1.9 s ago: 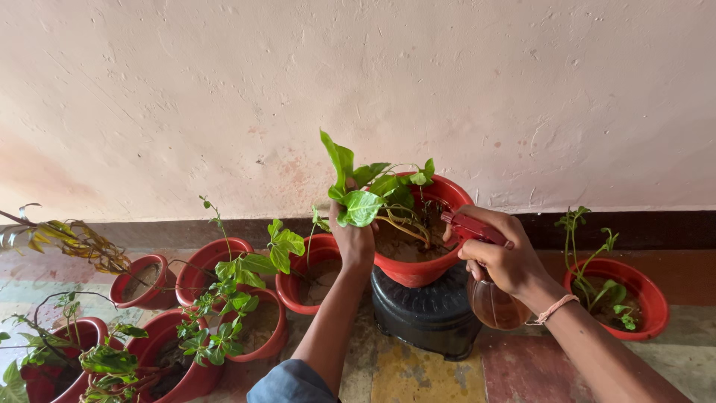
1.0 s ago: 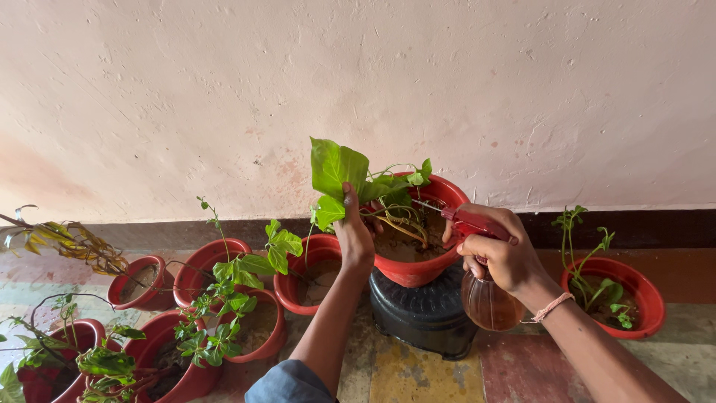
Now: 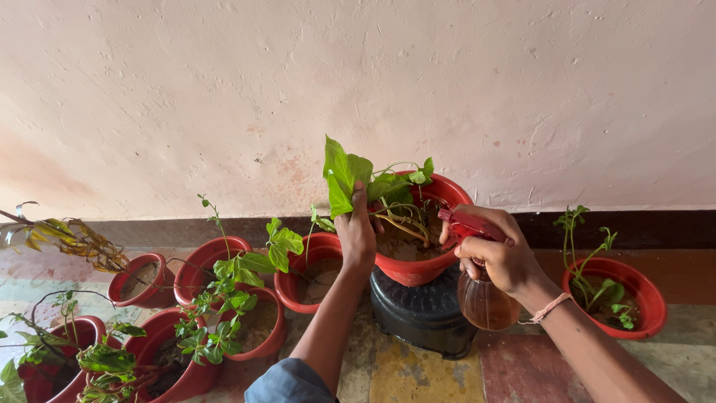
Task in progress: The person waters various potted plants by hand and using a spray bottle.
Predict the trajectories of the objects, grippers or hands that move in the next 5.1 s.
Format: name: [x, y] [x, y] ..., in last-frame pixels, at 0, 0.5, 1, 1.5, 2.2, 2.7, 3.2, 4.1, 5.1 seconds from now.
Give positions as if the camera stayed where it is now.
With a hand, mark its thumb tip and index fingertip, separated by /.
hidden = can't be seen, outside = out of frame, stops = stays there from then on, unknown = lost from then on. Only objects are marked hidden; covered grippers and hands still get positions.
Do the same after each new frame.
spray bottle with red trigger head: [486, 280] [491, 280] [492, 276] [493, 278] [494, 278] [500, 280] [499, 280] [508, 284] [509, 285]
left hand: [357, 184]/[367, 187] [354, 184]/[368, 189] [360, 182]/[369, 189] [381, 191]/[380, 187] [399, 195]/[393, 186] [398, 194]/[378, 194] [403, 196]/[398, 192] [404, 196]/[397, 194] [408, 200]/[398, 202]
right hand: [461, 246]/[446, 242] [465, 243]/[453, 240] [462, 243]/[451, 237] [465, 245]/[446, 227] [462, 243]/[452, 239] [466, 242]/[455, 237] [464, 243]/[455, 237] [470, 243]/[460, 236] [470, 245]/[459, 233]

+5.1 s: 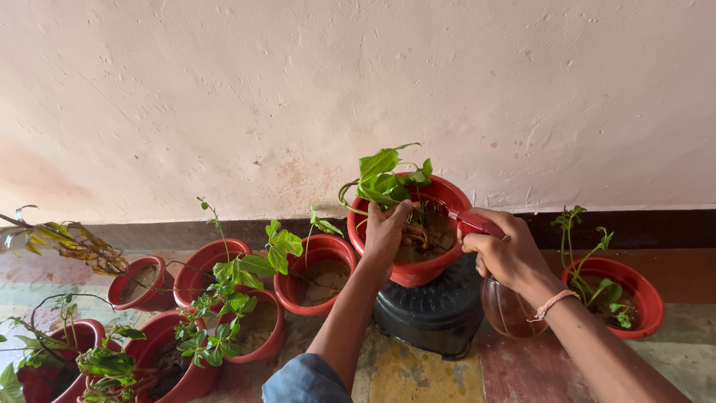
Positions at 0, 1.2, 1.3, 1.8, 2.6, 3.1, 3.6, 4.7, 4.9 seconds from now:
left hand: [407, 201]/[397, 203] [410, 203]/[400, 207] [410, 203]/[404, 205] [408, 200]/[412, 201] [413, 204]/[419, 214] [418, 212]/[414, 214] [414, 228]/[413, 211] [449, 268]/[449, 249] [417, 271]/[425, 256]
right hand: [469, 244]/[458, 233] [466, 247]/[470, 221] [467, 248]/[466, 219] [472, 246]/[471, 224] [469, 247]/[464, 221] [470, 248]/[469, 216] [465, 246]/[462, 220] [469, 246]/[459, 227] [468, 245]/[461, 242]

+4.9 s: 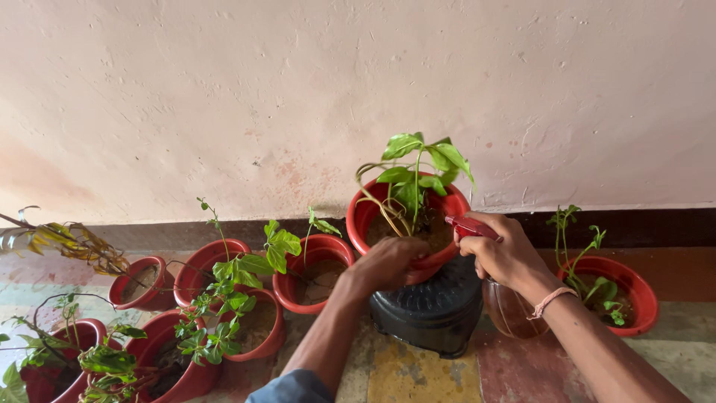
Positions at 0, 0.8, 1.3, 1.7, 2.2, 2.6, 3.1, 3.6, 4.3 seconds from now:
left hand: [415, 272]/[423, 257] [419, 227]/[411, 215] [411, 216]/[405, 215] [408, 216]/[402, 217] [405, 213]/[399, 211] [399, 205]/[393, 210] [396, 204]/[391, 206] [391, 202]/[390, 208] [388, 200]/[388, 206]
right hand: [465, 245]/[459, 243] [468, 249]/[463, 246] [465, 250]/[459, 247] [465, 252]/[461, 250] [467, 246]/[459, 243] [467, 248]/[453, 233] [468, 245]/[459, 219] [467, 239]/[458, 229] [469, 238]/[459, 232]

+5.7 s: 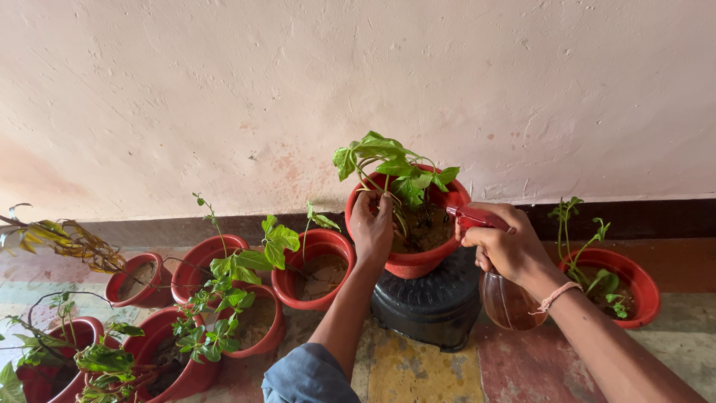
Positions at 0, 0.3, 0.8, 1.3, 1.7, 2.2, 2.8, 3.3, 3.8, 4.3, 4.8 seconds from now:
left hand: [387, 194]/[385, 200] [387, 196]/[385, 200] [388, 200]/[385, 202] [388, 199]/[383, 199] [389, 195]/[386, 195] [396, 201]/[387, 195] [396, 202]/[388, 197] [397, 201]/[390, 198] [395, 202]/[393, 201] [403, 204]/[399, 201] [406, 205]/[402, 205]
right hand: [468, 239]/[459, 234] [468, 239]/[460, 209] [469, 240]/[458, 235] [466, 238]/[457, 230] [467, 239]/[457, 233] [468, 238]/[462, 240] [467, 235]/[457, 235] [468, 239]/[459, 243] [468, 237]/[459, 232] [466, 240]/[458, 236] [466, 243]/[456, 238]

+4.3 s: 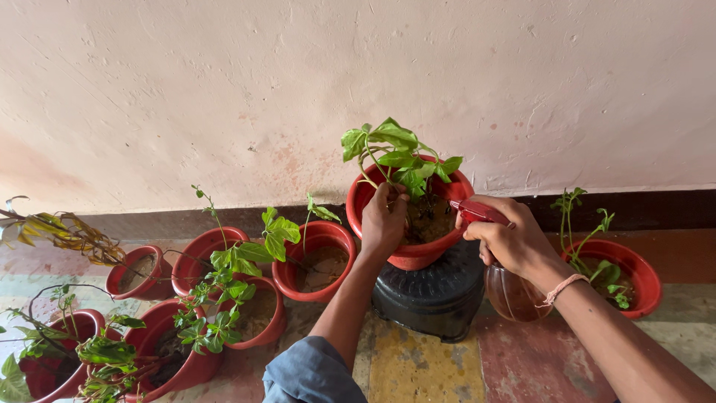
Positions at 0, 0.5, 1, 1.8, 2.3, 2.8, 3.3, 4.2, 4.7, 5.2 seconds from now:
right hand: [467, 230]/[459, 226] [467, 233]/[457, 228] [469, 230]/[464, 229] [469, 235]/[460, 231] [469, 232]/[463, 231] [472, 230]/[462, 228] [469, 233]/[463, 237] [472, 230]/[471, 206] [472, 228]/[470, 200] [471, 229]/[464, 222]

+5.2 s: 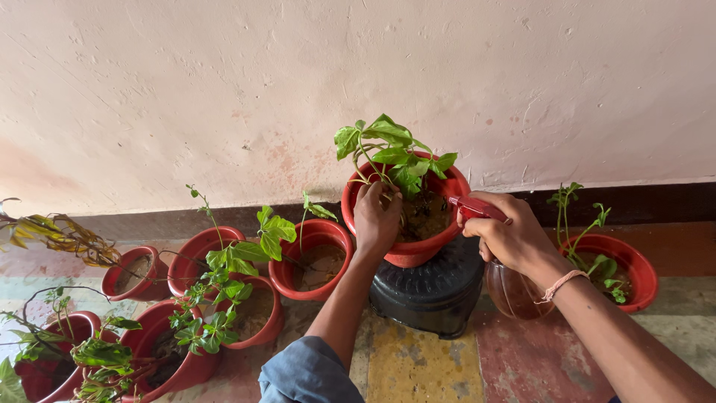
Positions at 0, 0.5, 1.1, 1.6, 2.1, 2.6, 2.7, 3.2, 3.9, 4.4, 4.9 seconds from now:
left hand: [398, 194]/[391, 191] [397, 194]/[392, 191] [388, 181]/[386, 183] [386, 182]/[383, 188] [394, 189]/[391, 188] [397, 191]/[393, 193] [397, 191]/[393, 193] [397, 190]/[393, 195] [397, 193]/[394, 197] [395, 193]/[391, 189] [383, 179]/[380, 173]

